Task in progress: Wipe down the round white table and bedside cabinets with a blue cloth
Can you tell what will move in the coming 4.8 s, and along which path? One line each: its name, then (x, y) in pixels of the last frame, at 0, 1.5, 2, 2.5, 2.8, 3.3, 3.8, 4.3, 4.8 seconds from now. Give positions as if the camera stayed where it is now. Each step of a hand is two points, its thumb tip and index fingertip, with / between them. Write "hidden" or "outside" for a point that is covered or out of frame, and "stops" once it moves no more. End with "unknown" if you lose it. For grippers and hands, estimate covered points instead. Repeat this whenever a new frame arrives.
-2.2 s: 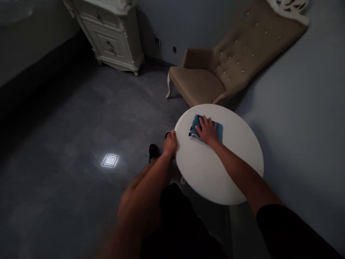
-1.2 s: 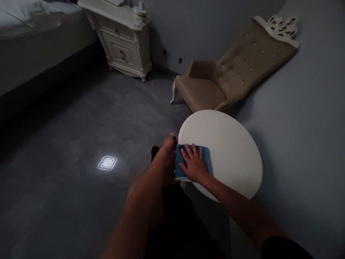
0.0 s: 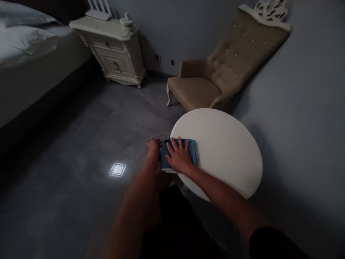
blue cloth: (179, 154) (245, 133) (192, 112) (237, 127) (249, 139) (190, 122) (234, 136) (234, 141) (187, 127)
right hand: (166, 154)/(166, 142) (246, 125)/(249, 127) (183, 106)/(188, 104) (232, 122)/(236, 118) (248, 137)/(253, 132) (181, 118)/(186, 110) (226, 131)/(229, 125) (226, 136)/(231, 131) (177, 126)/(181, 117)

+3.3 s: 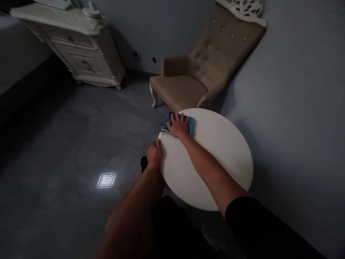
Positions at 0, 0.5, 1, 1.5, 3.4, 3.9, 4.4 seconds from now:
blue cloth: (177, 126) (224, 136) (224, 142) (174, 133) (237, 169) (201, 161) (183, 163)
left hand: (157, 140)/(160, 144) (157, 139)/(160, 144) (154, 140)/(159, 144) (148, 139)/(155, 142) unknown
right hand: (167, 122)/(172, 114) (215, 133)/(218, 125) (216, 138)/(220, 131) (163, 133)/(166, 122) (233, 167)/(235, 155) (187, 159)/(192, 146) (169, 164)/(173, 149)

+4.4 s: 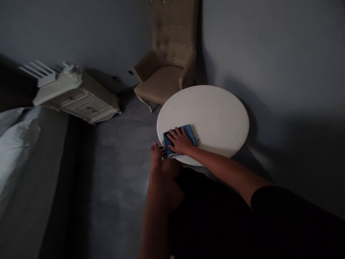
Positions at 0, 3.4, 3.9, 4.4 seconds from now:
blue cloth: (180, 140) (225, 108) (232, 141) (222, 107)
right hand: (169, 146)/(168, 134) (215, 108)/(219, 99) (223, 143)/(222, 130) (214, 106)/(217, 98)

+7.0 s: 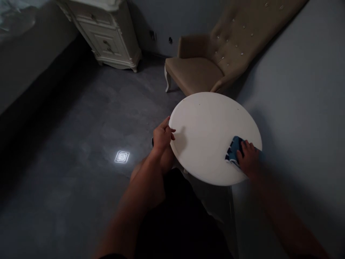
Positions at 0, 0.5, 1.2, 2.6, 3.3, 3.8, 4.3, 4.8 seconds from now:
blue cloth: (240, 153) (248, 128) (234, 170) (229, 165) (238, 116) (237, 125) (220, 171) (235, 111)
left hand: (170, 126)/(170, 118) (164, 123)/(168, 122) (169, 125)/(157, 113) unknown
right hand: (237, 150)/(240, 141) (246, 123)/(250, 119) (226, 169)/(232, 156) (220, 162)/(225, 148) (233, 111)/(238, 106) (231, 121)/(236, 114) (209, 169)/(213, 153) (228, 106)/(234, 101)

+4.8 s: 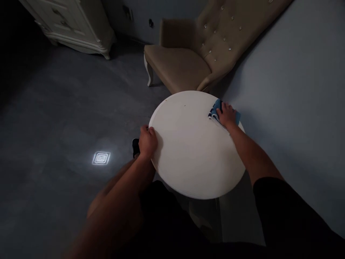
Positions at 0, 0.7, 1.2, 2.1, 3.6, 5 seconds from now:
blue cloth: (223, 114) (215, 147) (209, 147) (212, 133) (212, 135) (207, 111)
right hand: (217, 108)/(222, 103) (206, 145)/(210, 132) (200, 145)/(202, 132) (203, 130)/(209, 121) (204, 132)/(209, 122) (199, 107)/(205, 100)

